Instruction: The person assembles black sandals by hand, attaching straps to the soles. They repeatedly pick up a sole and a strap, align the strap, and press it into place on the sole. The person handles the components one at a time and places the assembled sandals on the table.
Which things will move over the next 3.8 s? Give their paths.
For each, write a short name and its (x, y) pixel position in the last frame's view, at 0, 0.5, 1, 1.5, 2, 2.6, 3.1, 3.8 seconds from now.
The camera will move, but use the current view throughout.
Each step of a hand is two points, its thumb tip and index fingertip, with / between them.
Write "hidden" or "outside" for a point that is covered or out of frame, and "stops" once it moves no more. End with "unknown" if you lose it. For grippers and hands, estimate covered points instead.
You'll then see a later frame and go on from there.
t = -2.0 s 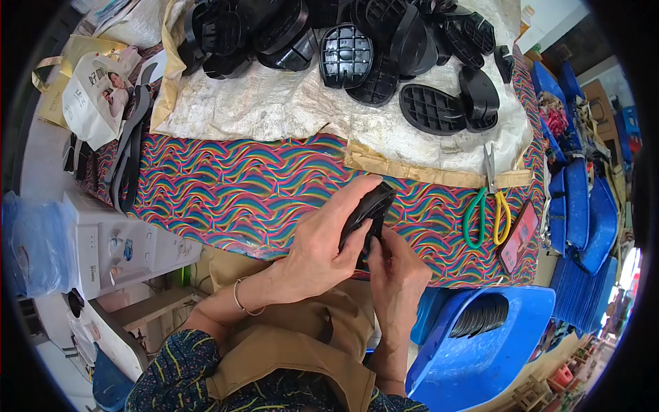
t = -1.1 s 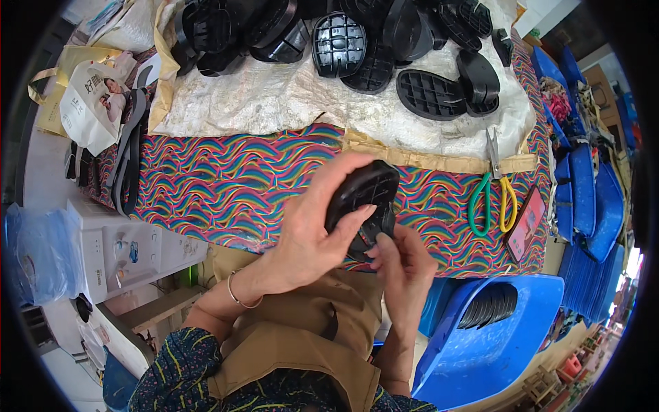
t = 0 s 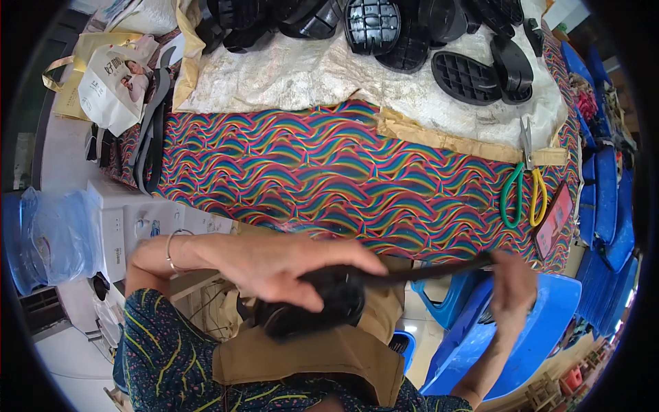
black grid-patterned heel sole: (317, 302) (347, 274) (350, 302) (349, 285) (359, 262) (377, 222) (393, 217) (404, 219)
black edging strap: (422, 272) (403, 252) (418, 254) (400, 265) (401, 247) (414, 225) (423, 221) (425, 219)
left hand: (326, 312)/(380, 271) (368, 285)/(389, 231) (371, 312)/(404, 236) (360, 287)/(386, 244) (371, 256)/(387, 207) (389, 210)/(391, 160) (402, 204)/(404, 158) (408, 206)/(409, 166)
right hand: (492, 270)/(494, 260) (415, 268)/(434, 227) (451, 241)/(457, 223) (414, 280)/(416, 264) (398, 265)/(404, 249) (403, 251)/(403, 239) (410, 251)/(409, 227) (409, 257)/(411, 219)

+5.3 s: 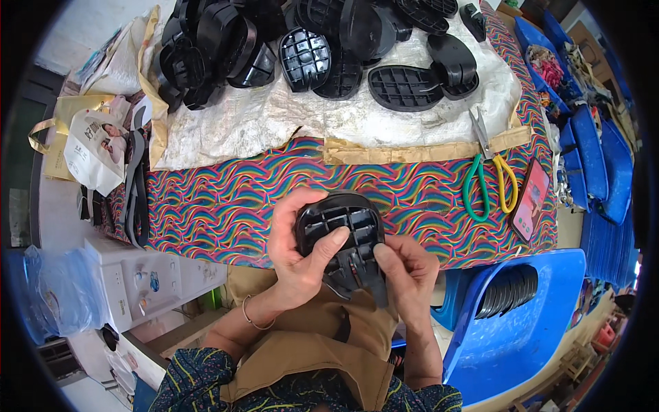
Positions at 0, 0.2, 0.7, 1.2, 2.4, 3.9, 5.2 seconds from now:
black grid-patterned heel sole: (342, 242) (348, 245) (360, 257) (372, 270) (343, 223) (308, 235) (275, 254)
black edging strap: (378, 229) (384, 227) (391, 229) (396, 239) (387, 212) (316, 233) (275, 250)
left hand: (348, 235)/(316, 192) (353, 238)/(321, 194) (365, 250)/(346, 207) (383, 265)/(379, 211) (352, 225)/(310, 174) (282, 180)/(295, 217) (265, 209)/(267, 245)
right hand: (378, 249)/(374, 238) (383, 244)/(380, 242) (393, 237)/(389, 239) (387, 240)/(386, 234) (398, 235)/(375, 234) (329, 293)/(346, 275) (304, 285)/(311, 282)

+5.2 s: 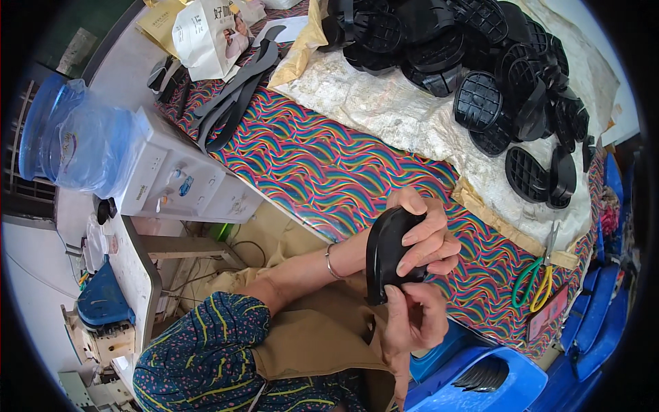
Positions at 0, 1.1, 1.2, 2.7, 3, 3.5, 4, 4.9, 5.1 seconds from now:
black grid-patterned heel sole: (394, 250) (462, 286) (467, 277) (483, 245) (486, 244) (479, 240) (482, 244) (457, 263) (456, 265)
black edging strap: (396, 247) (436, 286) (438, 277) (465, 232) (467, 230) (461, 228) (466, 230) hidden hidden
left hand: (419, 210)/(401, 241) (480, 208)/(510, 152) (473, 195)/(500, 158) (468, 259)/(483, 213) (463, 265)/(481, 210) (451, 281)/(475, 221) (451, 278)/(470, 250) (463, 229)/(465, 232) (462, 239)/(465, 239)
right hand: (392, 287)/(404, 288) (475, 310)/(478, 281) (483, 304)/(485, 277) (489, 274)/(487, 263) (493, 272)/(489, 262) (494, 267)/(488, 255) (492, 270)/(487, 259) (476, 282)/(481, 273) (475, 281)/(479, 271)

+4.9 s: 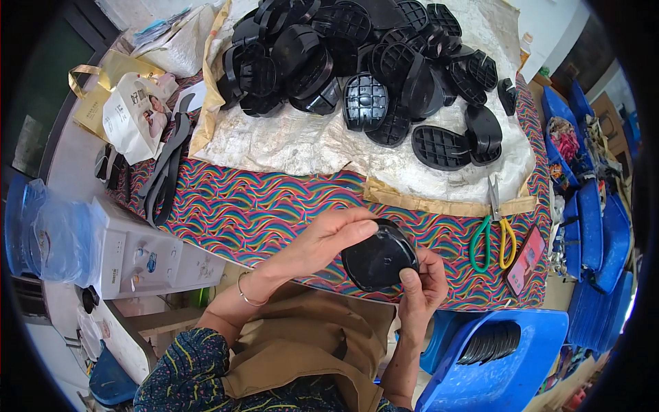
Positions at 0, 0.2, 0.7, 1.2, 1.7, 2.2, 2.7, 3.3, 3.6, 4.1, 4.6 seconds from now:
black grid-patterned heel sole: (380, 256) (379, 259) (374, 263) (370, 259) (360, 249) (349, 245) (356, 246) (360, 249) (352, 247) (330, 211) (363, 262)
black edging strap: hidden hidden hidden hidden hidden hidden (369, 249) (369, 246) (360, 243) (330, 181) (356, 222)
left hand: (368, 225)/(379, 226) (368, 234)/(379, 232) (381, 233)/(383, 239) (377, 229)/(384, 227) (356, 280)/(379, 270) (340, 250)/(369, 240) (340, 251)/(373, 238) (341, 250)/(371, 233) (345, 250)/(363, 234) (326, 203)/(321, 182) (363, 250)/(364, 216)
right hand: (408, 267)/(414, 256) (408, 267)/(412, 256) (398, 267)/(404, 255) (409, 255)/(404, 243) (384, 235)/(372, 235) (368, 255)/(374, 248) (380, 260)/(383, 245) (378, 257)/(385, 249) (367, 259)/(380, 261) (413, 288)/(415, 286) (399, 244)/(396, 246)

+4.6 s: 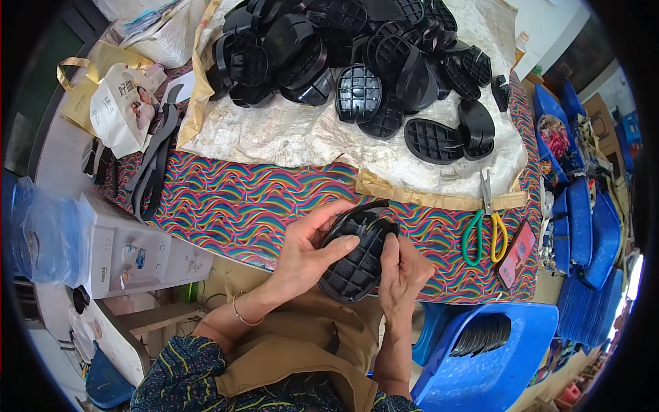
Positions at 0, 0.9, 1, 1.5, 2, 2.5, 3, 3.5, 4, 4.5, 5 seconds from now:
black grid-patterned heel sole: (356, 255) (358, 224) (361, 223) (387, 209) (393, 217) (389, 225) (391, 221) (378, 227) (356, 243) (329, 222) (331, 235)
black edging strap: (348, 214) (348, 189) (351, 189) (377, 177) (385, 184) (384, 192) (388, 189) (373, 194) (351, 203) (300, 191) (310, 205)
left hand: (355, 243)/(357, 209) (329, 225)/(342, 190) (329, 222)/(341, 186) (362, 249)/(360, 200) (346, 238)/(353, 198) (342, 219)/(352, 218) (345, 231)/(358, 210) (342, 223)/(335, 231) (341, 216)/(330, 228) (316, 196)/(324, 184) (321, 209)/(332, 196)
right hand: (393, 237)/(389, 239) (393, 207)/(388, 200) (397, 208)/(393, 195) (420, 214)/(428, 201) (424, 228)/(430, 213) (421, 237)/(428, 222) (420, 229)/(428, 216) (409, 226)/(409, 212) (385, 232)/(385, 217) (381, 228)/(371, 209) (365, 221)/(365, 237)

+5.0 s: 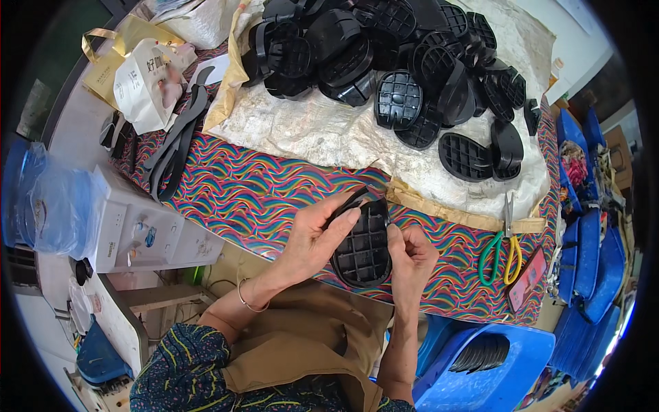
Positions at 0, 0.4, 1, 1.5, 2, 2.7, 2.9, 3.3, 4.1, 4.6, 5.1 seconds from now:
black grid-patterned heel sole: (361, 242) (368, 239) (328, 236) (219, 169) stops
dark gray curved strap: (176, 134) (176, 134) (176, 134) (176, 134) (183, 125) (327, 191) (412, 275) (418, 293) (403, 276) (413, 254) (413, 260)
left hand: (354, 214)/(365, 202) (356, 220)/(366, 201) (306, 220)/(310, 198) (208, 170)/(204, 161) (173, 128)/(172, 123) (306, 199)/(331, 190) (394, 285)/(414, 282) (360, 267)/(373, 259) (347, 42)/(339, 24) (467, 91)/(462, 48) (441, 135)/(474, 104)
right hand: (393, 230)/(391, 247) (405, 226)/(400, 221) (364, 234)/(371, 206) outside outside (404, 295)/(421, 248) (443, 267)/(440, 251) (491, 314)/(482, 319) (407, 252)/(400, 246) (417, 244)/(409, 235) (416, 244)/(408, 233)

